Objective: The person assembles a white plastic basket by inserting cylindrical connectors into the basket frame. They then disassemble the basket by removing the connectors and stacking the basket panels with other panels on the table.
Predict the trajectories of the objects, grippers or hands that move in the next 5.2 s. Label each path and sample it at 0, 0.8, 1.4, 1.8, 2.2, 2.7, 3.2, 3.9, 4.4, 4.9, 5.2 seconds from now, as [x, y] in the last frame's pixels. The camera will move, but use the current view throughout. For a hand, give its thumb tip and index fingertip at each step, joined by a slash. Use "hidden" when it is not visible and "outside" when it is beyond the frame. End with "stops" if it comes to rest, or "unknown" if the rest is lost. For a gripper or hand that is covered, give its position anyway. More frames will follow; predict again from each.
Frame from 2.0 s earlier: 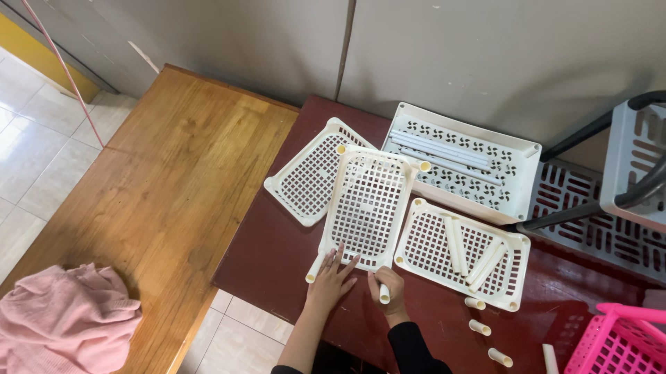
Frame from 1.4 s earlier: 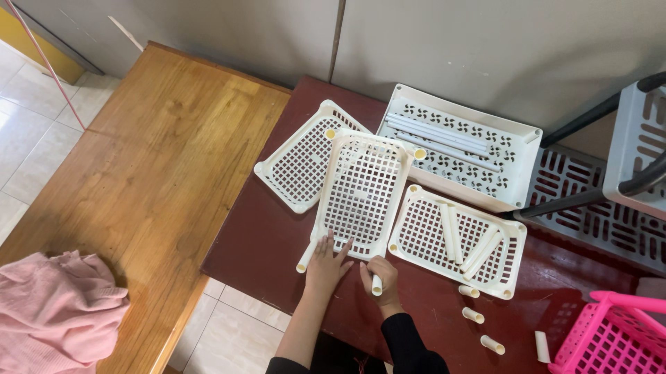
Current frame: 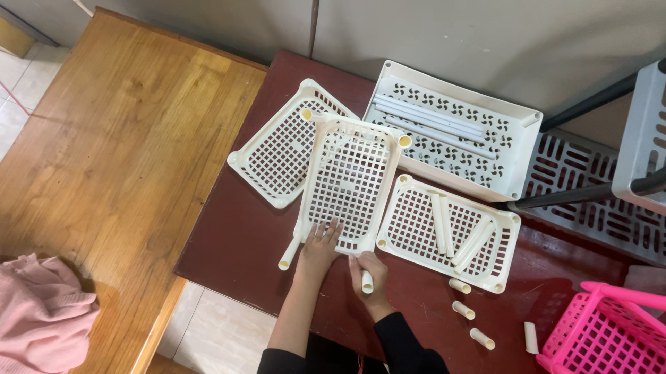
long white tube: [367, 276] [367, 277] [368, 274] [368, 277] [370, 276] [375, 274] [412, 256] [431, 197] stops
left hand: [337, 252]/[339, 224] [339, 250]/[340, 222] [338, 251]/[340, 223] [339, 250]/[341, 222] [340, 251]/[341, 222] [341, 252]/[341, 222] [343, 250]/[343, 221] [343, 250]/[341, 222] [335, 252]/[344, 221] [299, 237]/[296, 220] [292, 243]/[291, 234]
right hand: [352, 256]/[358, 271] [346, 268]/[360, 277] [356, 250]/[360, 268] [346, 264]/[360, 275] [349, 259]/[363, 275] [384, 254]/[372, 268] [406, 253]/[411, 244] [429, 241]/[461, 240] [340, 261]/[349, 228] [335, 249]/[343, 224] [332, 252]/[333, 214]

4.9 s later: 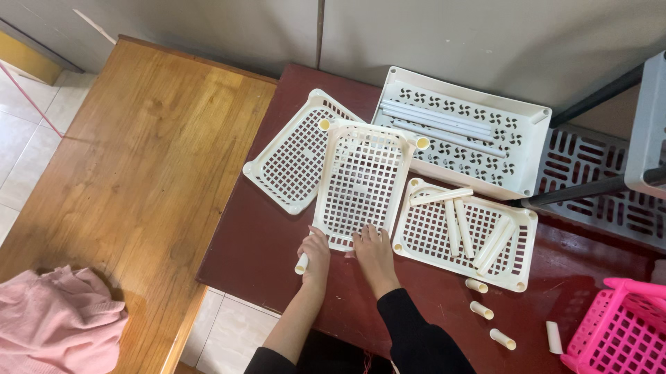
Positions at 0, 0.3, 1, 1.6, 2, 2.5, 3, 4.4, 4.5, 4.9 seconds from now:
left hand: [312, 243]/[309, 226] [306, 249]/[304, 241] [311, 250]/[305, 250] [304, 247]/[301, 237] [307, 247]/[301, 241] [303, 257]/[297, 245] [318, 262]/[314, 242] [323, 236]/[318, 245] [320, 233]/[318, 244] [304, 230]/[315, 236]
right hand: [347, 254]/[355, 229] [345, 257]/[345, 219] stops

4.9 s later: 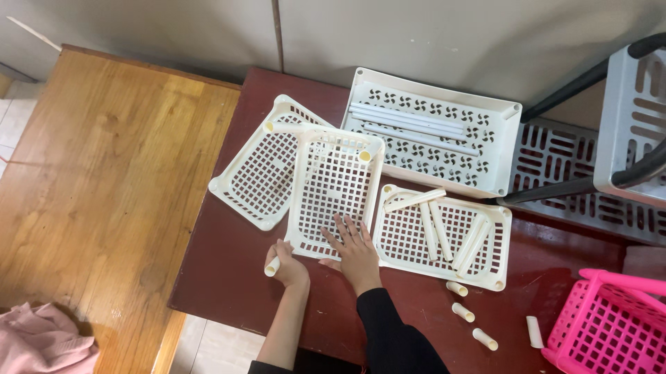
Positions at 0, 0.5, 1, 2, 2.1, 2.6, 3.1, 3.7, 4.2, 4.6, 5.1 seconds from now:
long white tube: [276, 263] [272, 257] [273, 250] [279, 251] [277, 250] [271, 254] [277, 250] [274, 250] [274, 260] [272, 249] [267, 248]
left hand: [278, 241]/[289, 246] [285, 238]/[291, 241] [280, 232]/[287, 240] [299, 244]/[287, 250] [295, 240]/[290, 249] [293, 240]/[292, 247] [299, 254]/[287, 252] [297, 235]/[293, 244] [287, 267]/[281, 262] [298, 239]/[288, 248] [296, 243]/[283, 248]

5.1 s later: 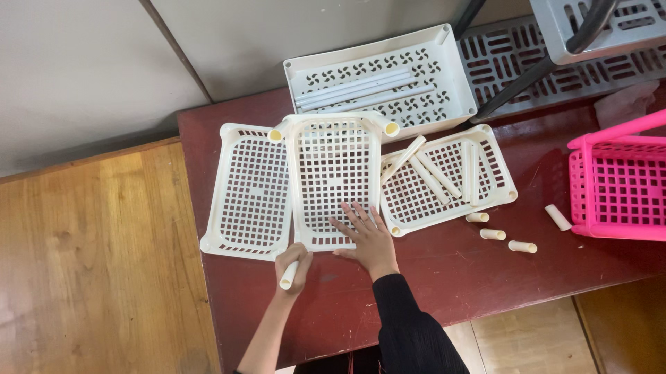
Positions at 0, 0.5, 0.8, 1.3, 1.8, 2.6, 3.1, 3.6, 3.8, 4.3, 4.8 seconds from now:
white lattice basket tray: [335, 182] [338, 180] [340, 180] [339, 180] [346, 198] stops
long white tube: [290, 272] [292, 258] [246, 263] [302, 243] [411, 235] [602, 201] [652, 213] stops
short white connector: [492, 234] [492, 234] [492, 234] [492, 234] [492, 234] [492, 234] [468, 235] hidden hidden hidden hidden
short white connector: [558, 217] [558, 217] [558, 217] [558, 217] [558, 217] [558, 217] [558, 217] [558, 217] [558, 217] [525, 207] [484, 189]
left hand: [310, 253]/[301, 264] [306, 248]/[298, 256] [254, 240]/[256, 257] [313, 227]/[310, 220] [352, 227]/[346, 213] [405, 213]/[387, 190] [460, 235]/[468, 221] [416, 196]/[388, 183] [428, 211]/[411, 193] [429, 234]/[431, 214] [418, 244]/[433, 225]
right hand: [333, 256]/[328, 218] [331, 254]/[328, 215] [330, 252]/[329, 213] [330, 252]/[335, 211] [353, 234]/[355, 220] [470, 202]/[476, 184] [462, 244]/[470, 231] [450, 181]/[441, 180] [465, 183]/[464, 167] [506, 208]/[507, 202] [456, 199]/[458, 175]

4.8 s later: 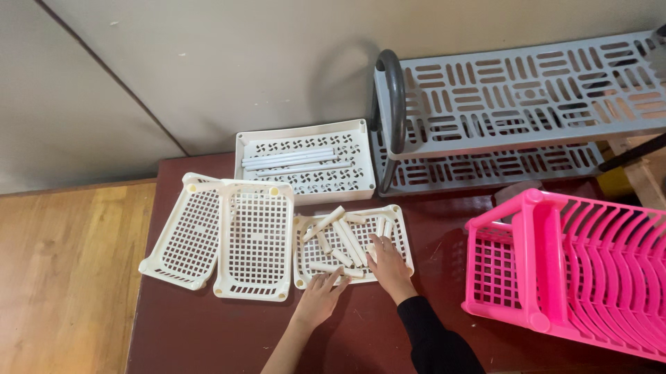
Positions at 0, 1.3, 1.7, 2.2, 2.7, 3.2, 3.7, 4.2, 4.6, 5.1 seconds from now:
white lattice basket tray: [256, 240] [268, 251] [272, 259] [270, 265] [264, 269] [267, 265] stops
white lattice basket tray: [352, 246] [399, 245] stops
long white tube: [280, 190] [280, 190] [314, 253] [321, 250] [326, 253] [328, 256] [329, 257] [332, 253] [318, 265] [365, 249]
left hand: [335, 293]/[348, 276] [284, 303]/[288, 279] [276, 316]/[284, 291] [273, 320]/[277, 292] [314, 266]/[308, 247] stops
right hand: [368, 256]/[373, 234] [387, 253]/[391, 218] [304, 252]/[312, 248] [311, 252]/[317, 252] [313, 247]/[324, 261] [321, 245]/[324, 263] [326, 244]/[327, 265] [319, 245]/[331, 262] [309, 253]/[320, 267] [363, 219]/[376, 219]

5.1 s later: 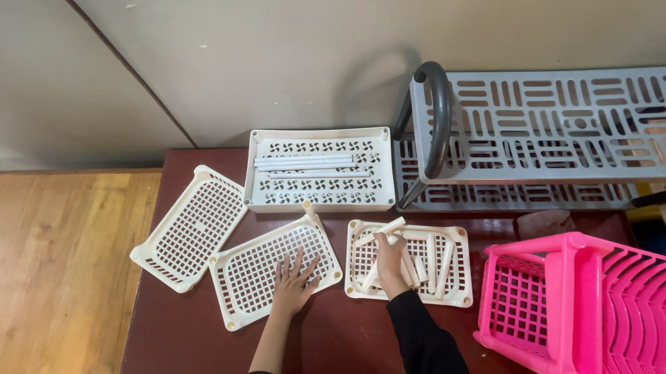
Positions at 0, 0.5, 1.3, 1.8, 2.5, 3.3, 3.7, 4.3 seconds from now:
long white tube: [377, 266] [367, 260] [346, 248] stops
long white tube: [309, 210] [309, 210] [319, 233] [331, 237] [330, 240] [330, 242] [332, 233] [339, 231]
left hand: [319, 279]/[317, 257] [318, 293]/[319, 271] [329, 272]/[309, 239] [330, 279]/[315, 241] [328, 280]/[317, 243] [326, 273]/[317, 242] [334, 279]/[317, 243] [336, 280]/[318, 243]
right hand: [377, 232]/[389, 233] [332, 234]/[352, 210] [306, 233]/[310, 233] [323, 220]/[319, 235] [325, 224]/[321, 242] [323, 224]/[321, 242] [314, 230]/[325, 240] [318, 234]/[337, 242]

